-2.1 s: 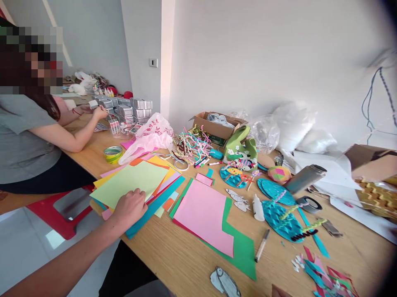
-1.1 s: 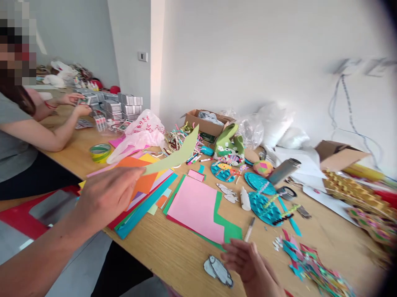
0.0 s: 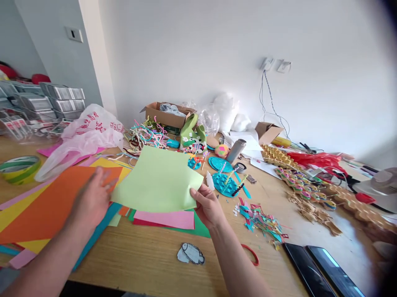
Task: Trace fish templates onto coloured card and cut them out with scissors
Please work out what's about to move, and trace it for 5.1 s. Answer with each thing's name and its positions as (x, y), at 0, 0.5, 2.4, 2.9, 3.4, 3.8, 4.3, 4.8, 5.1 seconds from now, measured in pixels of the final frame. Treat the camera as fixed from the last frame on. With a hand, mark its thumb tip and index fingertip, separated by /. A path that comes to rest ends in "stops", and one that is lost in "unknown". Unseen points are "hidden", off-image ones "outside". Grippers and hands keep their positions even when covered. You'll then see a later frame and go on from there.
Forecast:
light green card sheet: (158, 180) (168, 188) (163, 189) (163, 192) (165, 197) (167, 200) stops
left hand: (124, 194)/(128, 182) (142, 182)/(144, 178) (134, 183)/(131, 188) (141, 185)/(137, 191) (146, 191)/(137, 200) (146, 195)/(134, 203) stops
right hand: (191, 191)/(187, 184) (195, 190)/(193, 189) (198, 187)/(193, 191) (193, 193)/(195, 191) (194, 196)/(196, 192) (195, 197)/(198, 193) (196, 201)/(198, 196) stops

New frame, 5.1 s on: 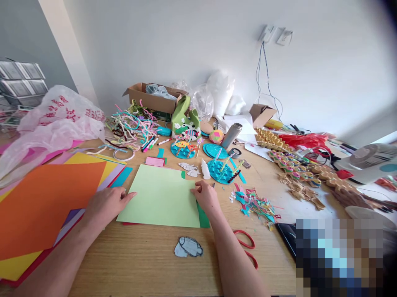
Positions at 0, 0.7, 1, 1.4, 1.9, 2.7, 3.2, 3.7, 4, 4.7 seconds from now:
small paper fish template: (191, 246) (191, 246) (190, 246) (195, 241) (187, 185) stops
left hand: (135, 192)/(122, 202) (134, 187)/(126, 191) (136, 189)/(130, 191) (141, 190)/(138, 190) (177, 190)/(183, 190) (177, 194)/(185, 189) (185, 195)/(186, 187) stops
right hand: (194, 191)/(194, 187) (190, 241)/(188, 233) (197, 255)/(194, 246) (203, 248)/(200, 239) (190, 188)/(187, 183) (193, 189)/(192, 185) (193, 187)/(192, 186) (203, 183)/(195, 182) (199, 186)/(191, 186) (203, 183)/(194, 182)

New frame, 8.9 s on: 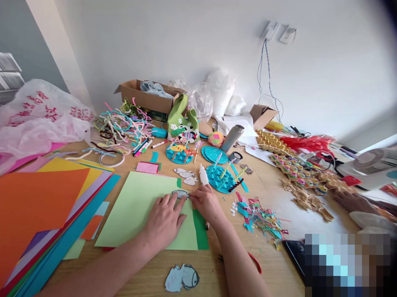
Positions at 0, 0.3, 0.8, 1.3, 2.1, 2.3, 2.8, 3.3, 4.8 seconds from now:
right hand: (192, 196)/(188, 196) (192, 196)/(188, 196) (192, 196)/(187, 196) (191, 196)/(187, 196) (191, 196)/(188, 196) (194, 195)/(187, 194) (195, 197)/(184, 196) (188, 203)/(178, 199) (230, 234)/(221, 222)

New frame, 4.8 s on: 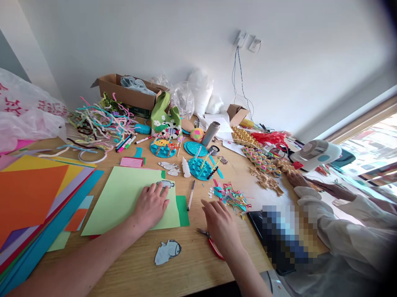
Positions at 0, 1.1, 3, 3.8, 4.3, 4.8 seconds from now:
white pen with black tip: (191, 196) (217, 236) (234, 174) (172, 164) stops
right hand: (206, 210)/(199, 202) (216, 244)/(213, 233) (239, 158)/(214, 153) (167, 169)/(168, 173) (166, 170)/(166, 175) (165, 170)/(166, 176)

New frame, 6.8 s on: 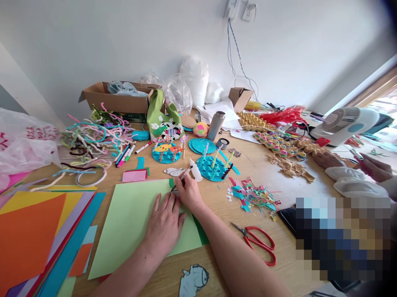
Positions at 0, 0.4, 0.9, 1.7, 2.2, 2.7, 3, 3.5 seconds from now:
white pen with black tip: (183, 177) (184, 176) (185, 176) (188, 175) stops

